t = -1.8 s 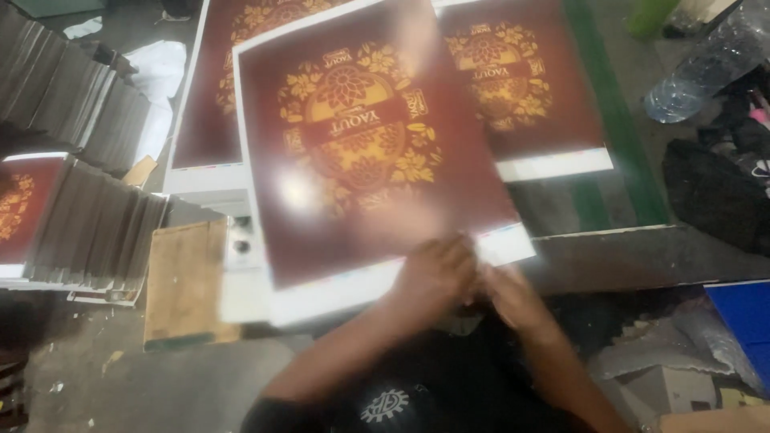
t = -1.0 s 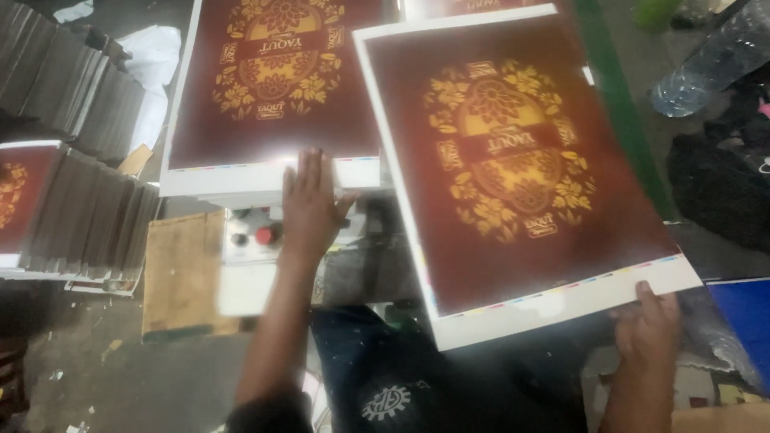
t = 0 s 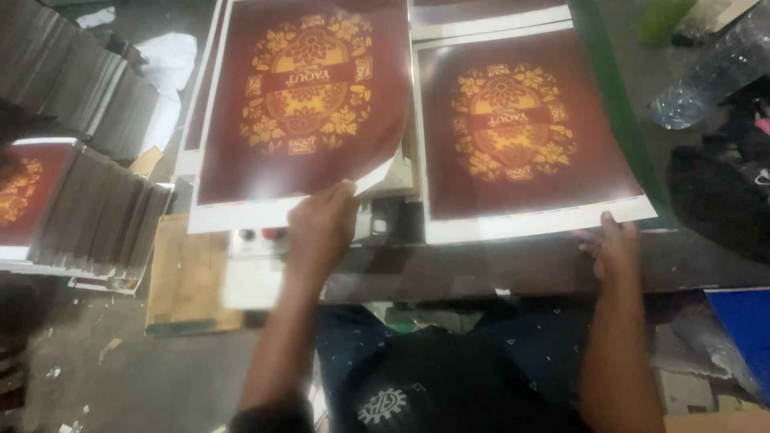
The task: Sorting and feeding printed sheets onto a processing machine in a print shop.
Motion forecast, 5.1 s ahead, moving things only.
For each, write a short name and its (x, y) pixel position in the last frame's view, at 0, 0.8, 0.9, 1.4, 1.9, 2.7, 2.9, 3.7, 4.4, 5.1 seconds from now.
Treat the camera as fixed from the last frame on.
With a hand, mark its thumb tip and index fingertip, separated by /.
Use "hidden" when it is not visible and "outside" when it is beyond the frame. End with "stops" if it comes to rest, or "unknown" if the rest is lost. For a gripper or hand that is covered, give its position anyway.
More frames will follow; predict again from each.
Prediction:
red and gold printed sheet: (513, 123) (512, 56) (512, 56) (512, 56) (512, 56) hidden hidden hidden hidden hidden
red and gold printed sheet: (307, 84) (397, 129) (409, 126) (514, 139) (529, 157) (506, 82) (506, 82) (506, 82) (506, 82) hidden
red and gold printed sheet: (202, 102) (202, 102) (202, 102) (202, 102) (299, 35) (330, 89) (365, 113) (515, 144) (517, 150) (480, 3)
red and gold printed sheet: hidden hidden hidden hidden hidden (217, 82) (217, 82) (217, 82) (303, 47) (350, 121)
left hand: (353, 194)/(352, 193) (470, 268)/(460, 241) (431, 233)/(425, 218) (366, 186)/(333, 145) (338, 154)/(332, 160) (400, 240)/(395, 231) (468, 279)/(468, 267) (374, 182)/(341, 139) (326, 143)/(325, 151) (459, 270)/(446, 271)
right hand: (608, 217)/(608, 213) (529, 255)/(517, 250) (557, 261)/(548, 263) (644, 282)/(643, 272) (650, 289)/(651, 282) (581, 235)/(580, 226) (496, 265)/(486, 259) (643, 273)/(645, 261) (632, 267)/(631, 264) (519, 264)/(511, 252)

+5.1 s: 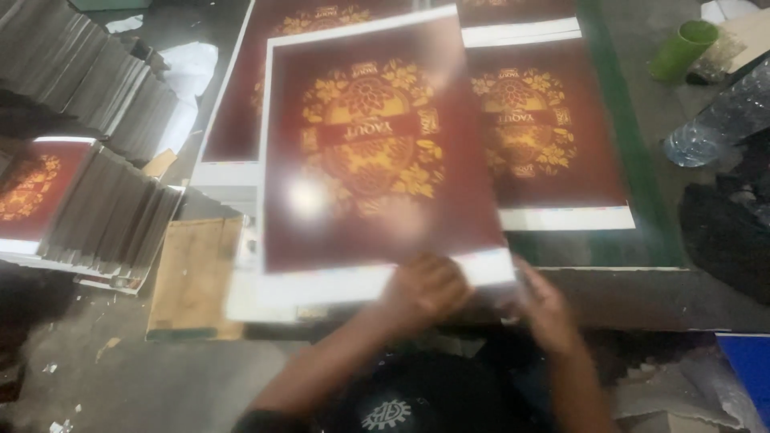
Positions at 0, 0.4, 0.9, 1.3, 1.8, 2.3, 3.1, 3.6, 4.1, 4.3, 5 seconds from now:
red and gold printed sheet: (371, 138) (415, 154) (513, 171) (544, 196) (526, 158) (499, 44) (499, 44) (499, 44) (499, 44) (499, 44) hidden
red and gold printed sheet: (271, 34) (271, 34) (271, 34) (330, 48) (364, 71) (444, 98) (490, 167) (535, 205) (527, 180) (523, 156) (515, 39)
red and gold printed sheet: hidden hidden hidden hidden hidden (285, 71) (285, 71) (307, 70) (338, 95) (341, 98) (412, 138)
left hand: (465, 288)/(452, 288) (441, 254)/(430, 247) (371, 192)/(344, 153) (348, 155)/(343, 157) (361, 199)/(364, 194) (455, 270)/(447, 262) (367, 190)/(344, 155) (353, 180)/(339, 176) (358, 201)/(357, 199) (371, 210)/(369, 200) (485, 308)/(486, 278)
right hand: (523, 286)/(516, 273) (556, 280)/(553, 267) (649, 306)/(663, 284) (664, 329)/(669, 320) (629, 266)/(633, 265) (536, 286)/(532, 270) (623, 295)/(624, 283) (658, 331)/(662, 320) (628, 297)/(631, 290) (613, 262)/(613, 257) (502, 289)/(489, 277)

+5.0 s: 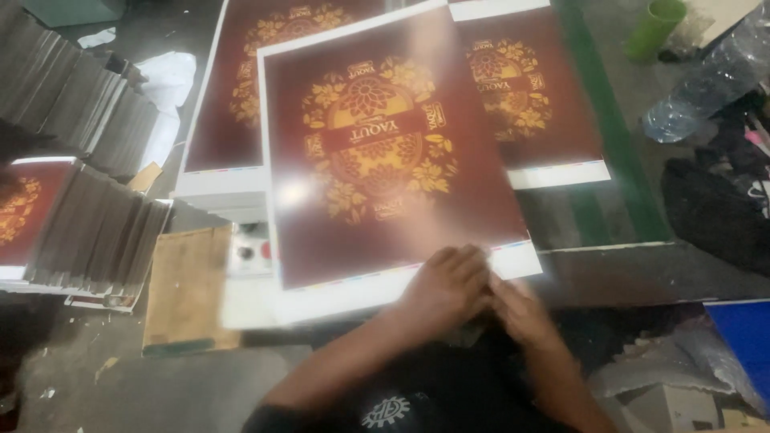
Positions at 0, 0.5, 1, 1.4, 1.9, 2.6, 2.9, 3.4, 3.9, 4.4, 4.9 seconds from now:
red and gold printed sheet: (375, 137) (446, 168) (526, 188) (517, 164) (476, 31) (476, 31) (476, 31) (476, 31) (476, 31) (476, 31) hidden
red and gold printed sheet: (259, 54) (259, 54) (296, 71) (314, 88) (325, 110) (428, 144) (496, 156) (537, 183) (508, 160) (474, 37) (474, 37)
red and gold printed sheet: hidden hidden hidden hidden (294, 70) (294, 70) (294, 70) (299, 68) (309, 89) (327, 120) (396, 144)
left hand: (479, 303)/(478, 273) (346, 189)/(318, 160) (331, 186)/(319, 165) (326, 189)/(328, 189) (345, 221)/(350, 216) (418, 247)/(410, 236) (362, 207)/(340, 170) (343, 180)/(332, 177) (348, 192)/(347, 199) (404, 257)/(400, 247) (460, 279)/(457, 258)
right hand: (496, 282)/(483, 272) (611, 279)/(615, 262) (660, 314)/(664, 304) (622, 289)/(629, 276) (594, 262)/(605, 253) (545, 270)/(543, 261) (604, 285)/(606, 268) (638, 316)/(642, 306) (593, 268)/(594, 261) (555, 255)/(556, 245) (526, 272)/(518, 266)

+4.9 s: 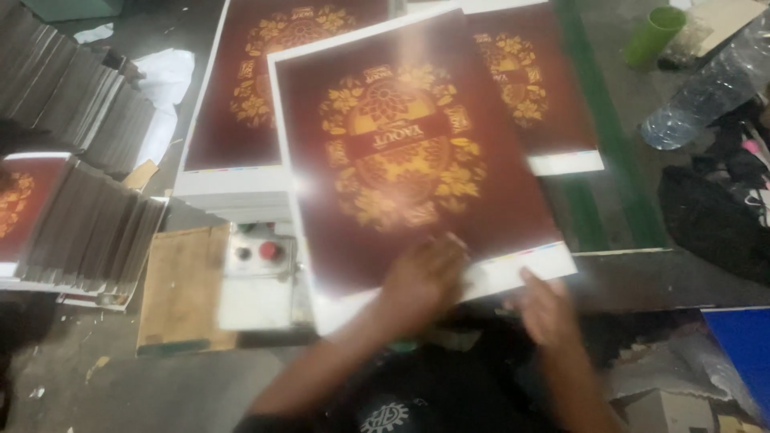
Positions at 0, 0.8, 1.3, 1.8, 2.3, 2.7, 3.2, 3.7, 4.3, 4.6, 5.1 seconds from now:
red and gold printed sheet: (401, 144) (532, 169) (513, 169) (480, 43) (480, 43) (480, 43) (480, 43) (480, 43) hidden hidden hidden
red and gold printed sheet: (271, 54) (293, 63) (306, 86) (328, 121) (389, 149) (449, 144) (537, 176) (510, 171) (497, 109) stops
red and gold printed sheet: hidden hidden hidden (272, 76) (272, 76) (272, 76) (272, 76) (298, 78) (333, 136) (376, 155) (487, 154)
left hand: (463, 280)/(460, 259) (347, 182)/(329, 167) (337, 192)/(338, 193) (377, 252)/(377, 236) (487, 312)/(476, 299) (384, 207)/(383, 206) (354, 191)/(330, 167) (320, 170)/(321, 179) (422, 271)/(411, 273) (490, 310)/(476, 297) (355, 187)/(349, 174)
right hand: (527, 272)/(520, 266) (648, 310)/(657, 290) (615, 278)/(619, 272) (597, 253)/(604, 246) (496, 295)/(481, 294) (558, 278)/(556, 267) (642, 309)/(649, 291) (615, 282)/(612, 277) (552, 263)/(549, 251) (503, 289)/(490, 285) (613, 281)/(618, 271)

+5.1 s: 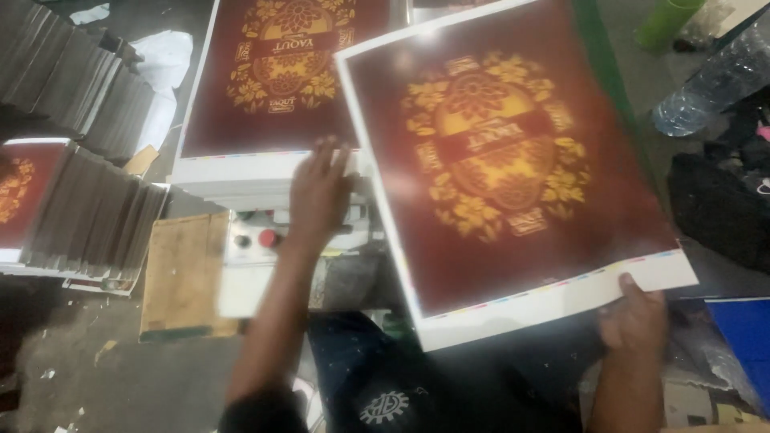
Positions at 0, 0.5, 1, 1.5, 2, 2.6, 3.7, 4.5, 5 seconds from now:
red and gold printed sheet: (496, 144) (538, 166) (511, 146) (508, 111) (508, 111) (508, 111) hidden hidden hidden
red and gold printed sheet: (289, 51) (288, 41) (294, 62) (331, 106) (381, 143) (525, 144) (512, 121) (485, 18) (485, 18)
red and gold printed sheet: hidden hidden hidden (276, 37) (276, 37) (276, 37) (309, 80) (404, 125) (513, 150)
left hand: (358, 178)/(352, 165) (348, 168)/(331, 161) (338, 169)/(340, 173) (416, 246)/(410, 244) (472, 286)/(466, 256) (353, 175)/(332, 145) (361, 197)/(360, 196) (439, 235)/(429, 220) (357, 183)/(326, 142)
right hand: (621, 274)/(626, 264) (648, 297)/(654, 281) (607, 250)/(610, 248) (572, 254)/(571, 244) (521, 270)/(517, 266) (641, 290)/(651, 267) (606, 225)/(610, 218) (533, 262)/(529, 249) (631, 294)/(634, 278)

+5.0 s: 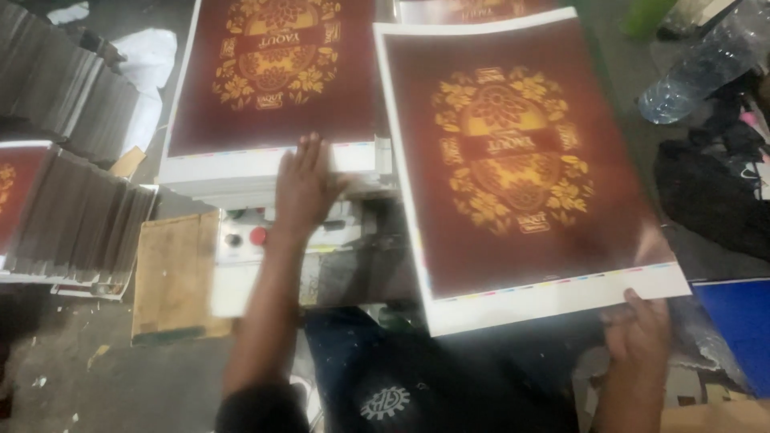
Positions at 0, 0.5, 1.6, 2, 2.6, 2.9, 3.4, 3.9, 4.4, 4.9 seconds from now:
red and gold printed sheet: (511, 149) (523, 170) (500, 67) (500, 67) (500, 67) (500, 67) hidden hidden hidden hidden
red and gold printed sheet: (277, 46) (289, 40) (369, 147) (407, 155) (518, 177) (523, 183) (510, 132) (508, 24) stops
red and gold printed sheet: hidden hidden (249, 55) (249, 55) (249, 55) (279, 49) (281, 59) (285, 70) (365, 118) (473, 138)
red and gold printed sheet: hidden hidden hidden hidden hidden hidden hidden (352, 126) (352, 126) (281, 75)
left hand: (354, 182)/(322, 140) (319, 131)/(322, 138) (483, 302)/(472, 278) (362, 186)/(356, 192) (338, 178)/(311, 140) (319, 159)/(308, 158) (323, 175)/(315, 197) (297, 161)/(301, 153) (466, 268)/(463, 249) (367, 220)/(345, 182)
right hand: (627, 292)/(630, 276) (629, 296)/(632, 287) (495, 280)/(476, 279) (563, 269)/(565, 250) (653, 308)/(658, 292) (646, 305)/(650, 294) (604, 224)/(610, 215) (581, 229)/(600, 222) (481, 255)/(463, 244) (600, 271)/(599, 254)

